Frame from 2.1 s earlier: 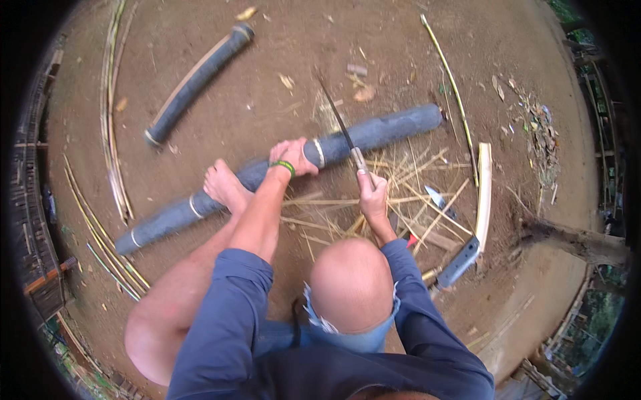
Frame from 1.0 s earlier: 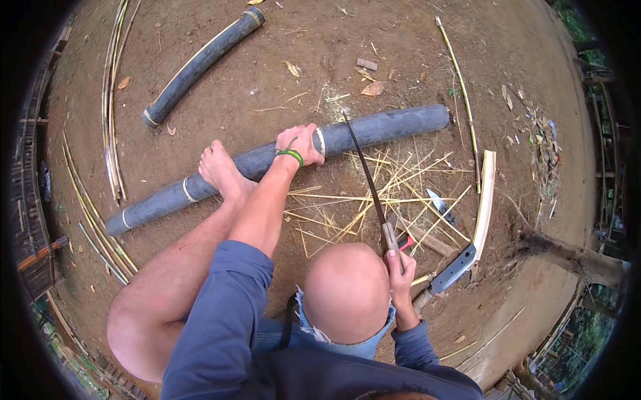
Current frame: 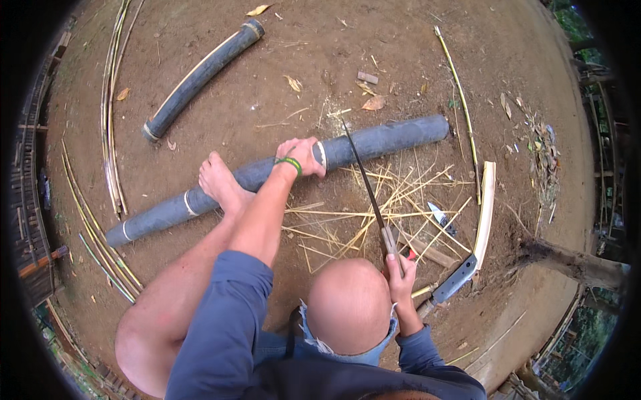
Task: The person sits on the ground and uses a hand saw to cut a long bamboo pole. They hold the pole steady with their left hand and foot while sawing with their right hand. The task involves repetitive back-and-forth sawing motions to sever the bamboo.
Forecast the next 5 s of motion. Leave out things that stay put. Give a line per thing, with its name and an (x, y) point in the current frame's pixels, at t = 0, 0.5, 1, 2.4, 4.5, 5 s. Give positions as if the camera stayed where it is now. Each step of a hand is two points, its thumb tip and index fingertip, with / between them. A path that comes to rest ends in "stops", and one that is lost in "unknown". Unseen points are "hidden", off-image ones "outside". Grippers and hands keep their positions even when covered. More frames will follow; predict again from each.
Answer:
hand saw with wooden handle: (375, 204) (355, 143) (364, 161) (379, 231) (359, 155) (360, 161)
long dark bamboo pole: (276, 169) (275, 167) (286, 182) (282, 182) (283, 177) (286, 183)
left hand: (321, 177)/(316, 149) (325, 172)/(316, 147) (333, 193)/(324, 163) (331, 192)/(320, 165) (329, 191)/(319, 154) (331, 194)/(322, 161)
right hand: (390, 253)/(389, 267) (367, 178)/(367, 196) (372, 196)/(371, 215) (391, 275)/(386, 289) (366, 188)/(363, 206) (368, 195)/(364, 213)

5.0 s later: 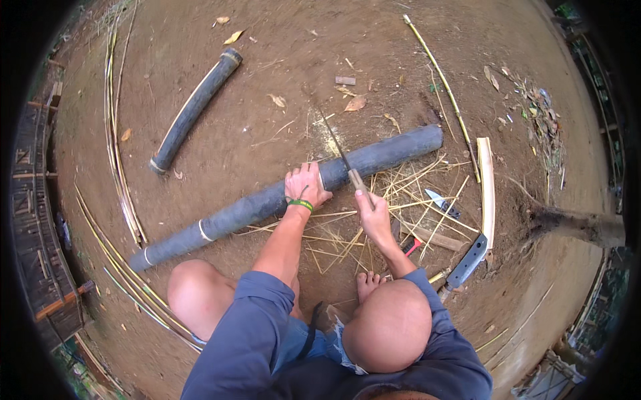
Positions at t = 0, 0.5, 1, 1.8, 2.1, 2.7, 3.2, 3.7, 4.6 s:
hand saw with wooden handle: (346, 160) (352, 144) (369, 200) (357, 168) (374, 214) (375, 219) (372, 211) (377, 213) (354, 174)
left hand: (328, 195)/(314, 167) (329, 187)/(314, 162) (330, 186)/(313, 162) (330, 183)/(314, 161) (326, 184)/(309, 162) (326, 185)/(311, 161) (327, 182)/(311, 158) (327, 182)/(311, 162) (329, 189)/(315, 161)
right hand: (358, 191)/(359, 208) (366, 180)/(364, 196) (386, 238)/(384, 255) (371, 206)/(371, 221) (393, 260)/(391, 267) (389, 260)/(387, 270) (389, 258)/(386, 266) (392, 259)/(389, 264) (369, 208)/(370, 223)

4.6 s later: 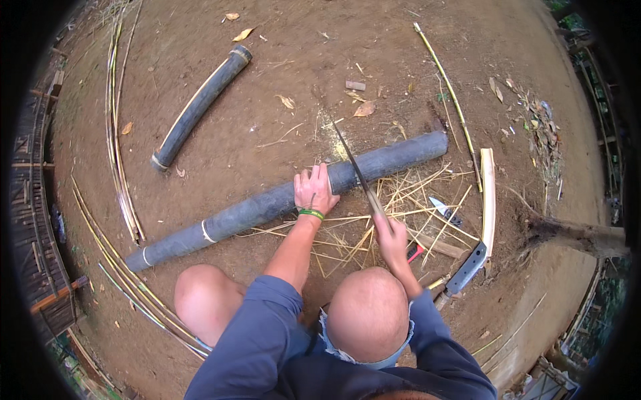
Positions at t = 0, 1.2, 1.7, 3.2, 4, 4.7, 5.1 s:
hand saw with wooden handle: (363, 182) (357, 159) (371, 200) (406, 179) (387, 205) (373, 204) (370, 211)
long dark bamboo pole: (286, 197) (286, 181) (292, 212) (296, 189) (296, 219) (290, 206) (291, 184)
left hand: (335, 195)/(323, 167) (338, 182)/(324, 157) (346, 218)/(338, 188) (342, 191)/(329, 162) (333, 220)/(329, 193) (293, 225)/(289, 193) (289, 205)/(287, 171)
right hand: (377, 217)/(376, 231) (365, 193)/(368, 205) (377, 235)/(376, 233) (405, 224)/(401, 234) (388, 244)/(386, 254) (381, 239)/(376, 254) (373, 251)/(368, 266)

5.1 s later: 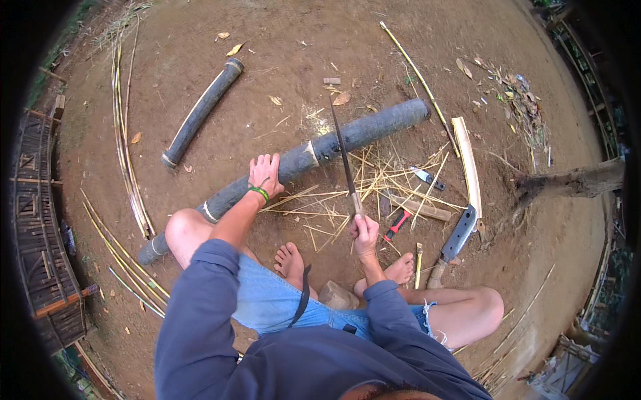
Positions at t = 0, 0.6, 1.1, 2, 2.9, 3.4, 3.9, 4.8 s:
hand saw with wooden handle: (350, 178) (351, 164) (357, 174) (367, 199) (361, 177) (345, 156) (343, 140) (355, 173)
long dark bamboo pole: (281, 168) (290, 178) (292, 178) (289, 179) (290, 180) (290, 179) (292, 178) (285, 180)
left hand: (281, 186)/(277, 157) (329, 155)/(302, 155) (339, 156)/(318, 155) (331, 175)/(314, 155) (332, 174)/(317, 151) (334, 177)/(320, 156) (334, 172)/(321, 151) (333, 174)/(317, 157)
right hand: (357, 214)/(355, 229) (364, 191)/(367, 205) (370, 202)/(374, 218) (382, 233)/(385, 250) (378, 210)/(380, 222) (358, 184)/(361, 198) (351, 157)/(354, 172) (370, 205)/(369, 218)

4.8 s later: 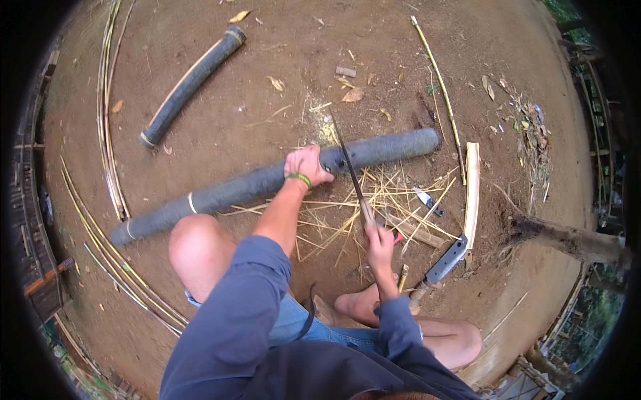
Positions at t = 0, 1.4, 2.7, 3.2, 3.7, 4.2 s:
hand saw with wooden handle: (358, 187) (354, 163) (354, 189) (408, 217) (388, 210) (375, 207)
left hand: (331, 179)/(316, 156) (334, 175)/(323, 148) (329, 172)/(315, 149) (326, 182)/(322, 151) (332, 192)/(325, 158) (334, 170)/(320, 147)
right hand: (367, 226)/(364, 238) (363, 196)/(362, 207) (364, 228)/(363, 240) (415, 269)/(408, 286) (395, 256)/(392, 271) (384, 252)/(380, 267)

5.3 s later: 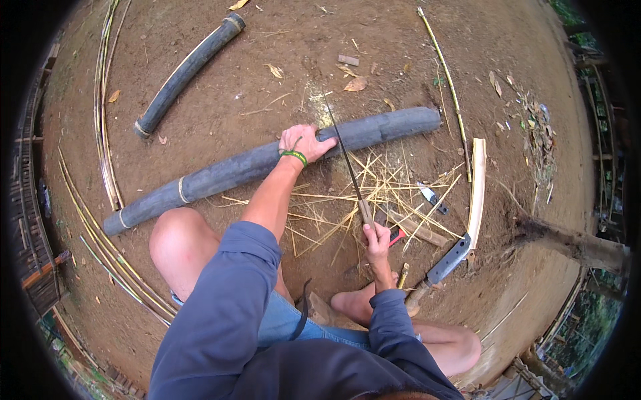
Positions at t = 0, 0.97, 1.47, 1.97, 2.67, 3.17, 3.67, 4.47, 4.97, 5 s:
hand saw with wooden handle: (356, 184) (347, 158) (354, 189) (351, 178) (338, 121) (371, 191) (352, 176) (347, 154) (350, 184) (356, 202)
long dark bamboo pole: (271, 158) (271, 157) (268, 158) (267, 156) (269, 158) (272, 177) stops
left hand: (333, 141)/(313, 136) (332, 138)/(312, 135) (327, 157)/(314, 132) (326, 157)/(311, 132) (328, 157)/(312, 132) (332, 180)/(321, 151) (338, 180)/(319, 154) stops
right hand: (364, 222)/(364, 233) (354, 195)/(355, 208) (358, 221)/(360, 231) (354, 218)/(354, 227) (350, 153)/(348, 168) (365, 255)/(368, 252) (365, 218)/(365, 235) (355, 191)/(355, 207) (362, 225)/(361, 239) (365, 236)/(364, 250)

